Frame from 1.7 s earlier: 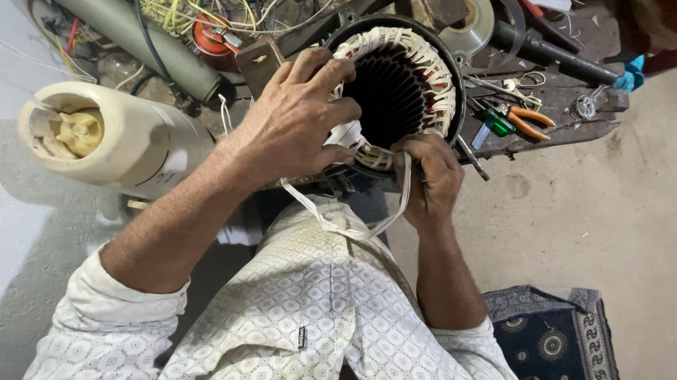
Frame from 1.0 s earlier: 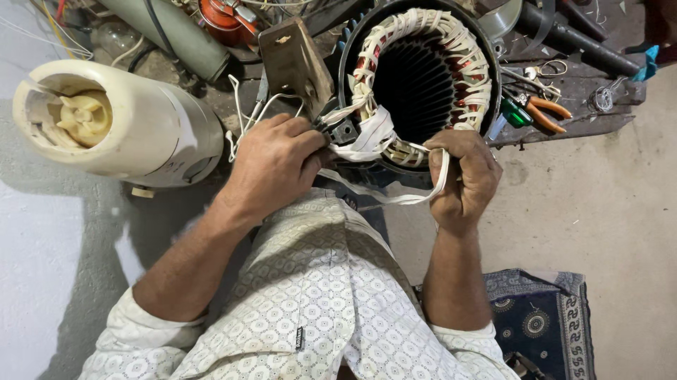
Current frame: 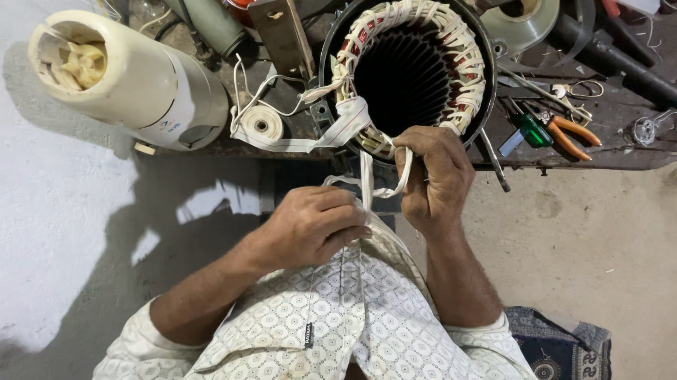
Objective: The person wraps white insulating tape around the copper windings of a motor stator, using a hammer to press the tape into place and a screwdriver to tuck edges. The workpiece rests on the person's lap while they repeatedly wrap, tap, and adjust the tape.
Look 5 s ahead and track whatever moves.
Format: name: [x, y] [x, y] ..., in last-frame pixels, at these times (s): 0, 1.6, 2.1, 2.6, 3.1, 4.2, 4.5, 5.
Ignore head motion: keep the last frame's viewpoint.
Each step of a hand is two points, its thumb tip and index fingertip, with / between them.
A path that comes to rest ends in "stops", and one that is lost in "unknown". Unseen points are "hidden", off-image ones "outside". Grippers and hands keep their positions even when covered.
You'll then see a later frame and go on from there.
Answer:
white insulating tape strip: [366, 185] [334, 56] [379, 173] [378, 169] [365, 171] [363, 123] [352, 96] [321, 84]
left hand: [366, 229]/[360, 218] outside [369, 127]/[394, 94] [340, 128]/[355, 92] [335, 130]/[340, 111] [363, 133]/[372, 103] [331, 116]/[328, 29] [260, 29]/outside
right hand: [401, 147]/[398, 144] [401, 145]/[394, 147] [394, 148]/[397, 142] [399, 146]/[394, 143] [403, 146]/[394, 142] [406, 139]/[400, 134] [409, 132]/[403, 131] [412, 134]/[407, 131]

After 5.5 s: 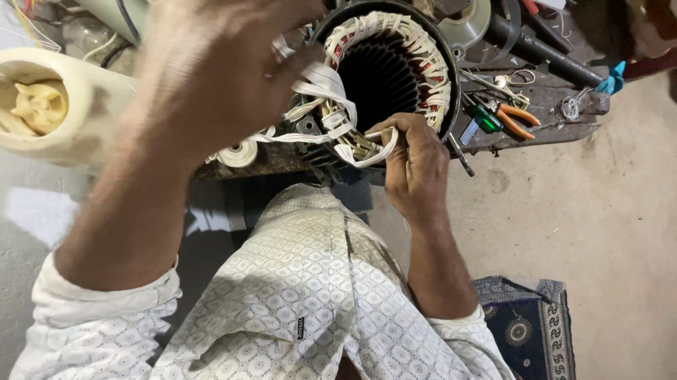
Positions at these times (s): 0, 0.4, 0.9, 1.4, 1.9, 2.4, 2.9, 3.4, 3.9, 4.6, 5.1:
white insulating tape strip: [323, 90] [356, 121] [325, 133] [333, 111] [333, 125] [337, 107] [333, 96] [342, 90] [322, 88] [305, 125] [298, 143]
small hammer with reddish tip: [459, 152] [459, 152] [459, 152] [459, 152] [466, 155] [402, 203] [392, 211] [439, 217] [415, 153] [408, 175] [498, 174]
left hand: [340, 83]/[336, 35] [385, 89]/[372, 72] [415, 8]/[402, 35] [341, 109]/[324, 73] [381, 92]/[360, 118] [377, 31]/[362, 72] [364, 3]/[360, 58] [373, 11]/[372, 56] [357, 226]/[342, 224] [294, 220]/[290, 217] [289, 228]/[277, 221]
right hand: [392, 126]/[382, 129] [380, 145]/[370, 139] [358, 154]/[358, 150] [469, 136]/[476, 122] [434, 108]/[445, 93] [414, 226]/[411, 218] [391, 232]/[399, 224] [428, 232]/[430, 218] [443, 188]/[442, 158] [433, 185]/[429, 160] [504, 217]/[498, 191]

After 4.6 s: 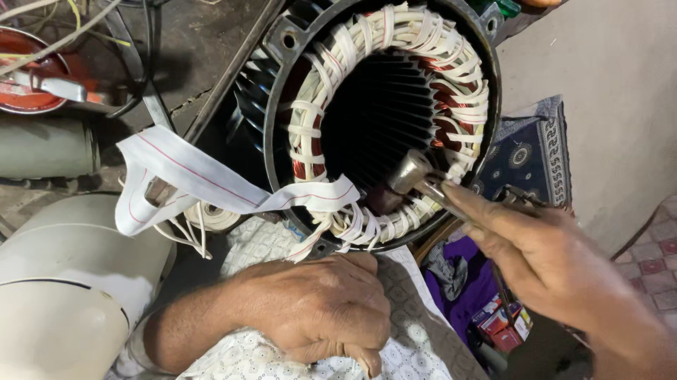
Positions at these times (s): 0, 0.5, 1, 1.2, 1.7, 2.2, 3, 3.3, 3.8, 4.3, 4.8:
white insulating tape strip: [296, 196] [296, 211] [299, 202] [296, 204] [292, 201] [294, 178] [395, 268] [443, 296] [369, 230] [378, 229] [387, 228]
small hammer with reddish tip: [439, 193] [542, 136] [427, 186] [500, 148] [405, 202] [505, 58] [473, 128] stops
left hand: [365, 376]/[349, 347] [360, 375]/[338, 356] [363, 379]/[334, 345] [361, 373]/[339, 352] [357, 371]/[339, 348] [362, 347]/[346, 329] [473, 372]/[438, 346] outside/[465, 354] [313, 188]/[308, 184] [315, 181]/[301, 173] [335, 168]/[324, 175]
right hand: [481, 218]/[463, 172] [564, 211]/[548, 169] [480, 228]/[452, 167] [511, 207]/[503, 151] [482, 233]/[462, 187] [499, 84]/[512, 49] [379, 236]/[372, 229] [361, 219]/[354, 222] [363, 234]/[362, 225] [382, 231]/[378, 226] [379, 219]/[382, 213]

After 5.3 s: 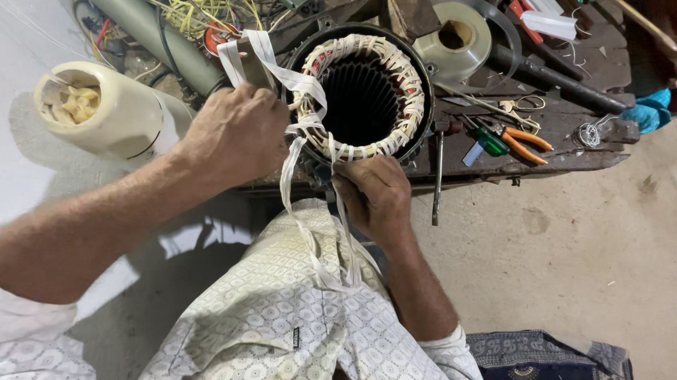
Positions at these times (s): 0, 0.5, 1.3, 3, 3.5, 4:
white insulating tape strip: [338, 201] [331, 176] [267, 76] [305, 142] [300, 119] [294, 90]
left hand: [276, 136]/[263, 123] [327, 124]/[330, 113] [197, 46]/[219, 1] [340, 130]/[336, 119] unknown
right hand: [333, 174]/[336, 168] [342, 172]/[346, 158] [342, 165]/[346, 138] [337, 156]/[338, 137] [287, 134]/[295, 111] [299, 131]/[306, 117]

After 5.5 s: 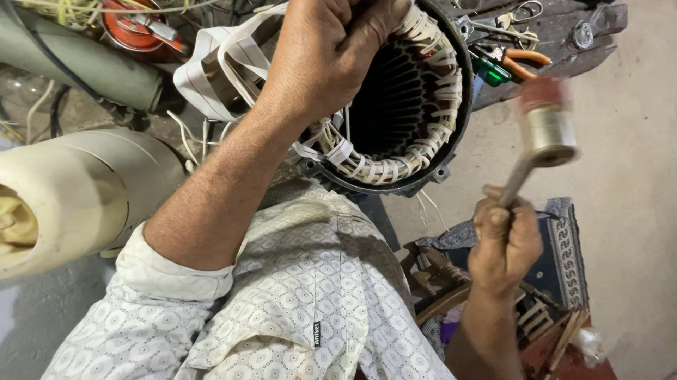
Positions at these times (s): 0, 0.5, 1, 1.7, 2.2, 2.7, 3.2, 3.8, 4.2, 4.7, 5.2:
white insulating tape strip: [249, 74] [238, 64] [233, 66] [342, 154] [342, 164] [343, 159] [341, 157] [343, 156] [351, 155] [272, 143] [292, 119]
small hammer with reddish tip: [526, 167] [476, 228] [430, 229] [419, 169] [568, 101] [500, 92] hidden hidden hidden hidden hidden
left hand: [393, 12]/[397, 19] outside/[390, 11] outside/[366, 42] [277, 233]/[295, 250] [258, 210]/[272, 231] [271, 210]/[277, 224] [332, 254]/[332, 254] [366, 258]/[355, 251] [400, 314]/[402, 294] [203, 130]/[176, 79] [254, 41]/[248, 19]
right hand: [492, 214]/[478, 197] [460, 245]/[450, 233] [461, 255]/[460, 236] [491, 220]/[474, 184] [534, 211]/[515, 187] [501, 138]/[504, 112] [422, 165]/[431, 130] [342, 181]/[361, 169] [341, 176]/[350, 146] [357, 150]/[357, 148] [362, 153]/[364, 150]

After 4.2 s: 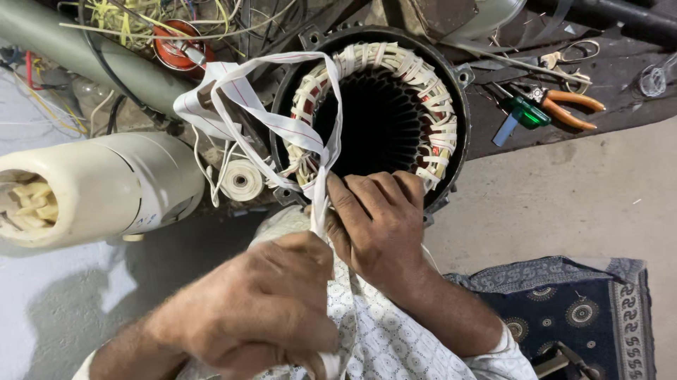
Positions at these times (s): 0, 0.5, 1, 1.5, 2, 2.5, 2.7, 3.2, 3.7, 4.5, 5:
white insulating tape strip: [320, 190] [264, 165] [286, 145] [343, 169] [337, 185] [318, 189] [343, 180] [349, 211] [431, 221] [413, 200] [396, 213]
motor stator with copper windings: [372, 118] [372, 118] [374, 123] [410, 121] [422, 129] stops
left hand: [307, 363]/[321, 342] [131, 166]/[103, 127] [259, 72]/[258, 52] [290, 150]/[271, 119] [270, 182]/[262, 183] [195, 205]/[185, 197] [319, 207]/[317, 187] [334, 253]/[334, 241] [504, 287]/[477, 281] [360, 192]/[361, 193] [356, 199]/[342, 185]
right hand: [323, 205]/[337, 177] [342, 182]/[344, 180] [348, 186]/[352, 183] [417, 185]/[412, 185] [435, 179]/[427, 178] [436, 175]/[429, 177] [442, 172]/[435, 172] [443, 172]/[436, 173] [439, 175]/[425, 178] [420, 185]/[414, 180] [411, 193]/[406, 181]

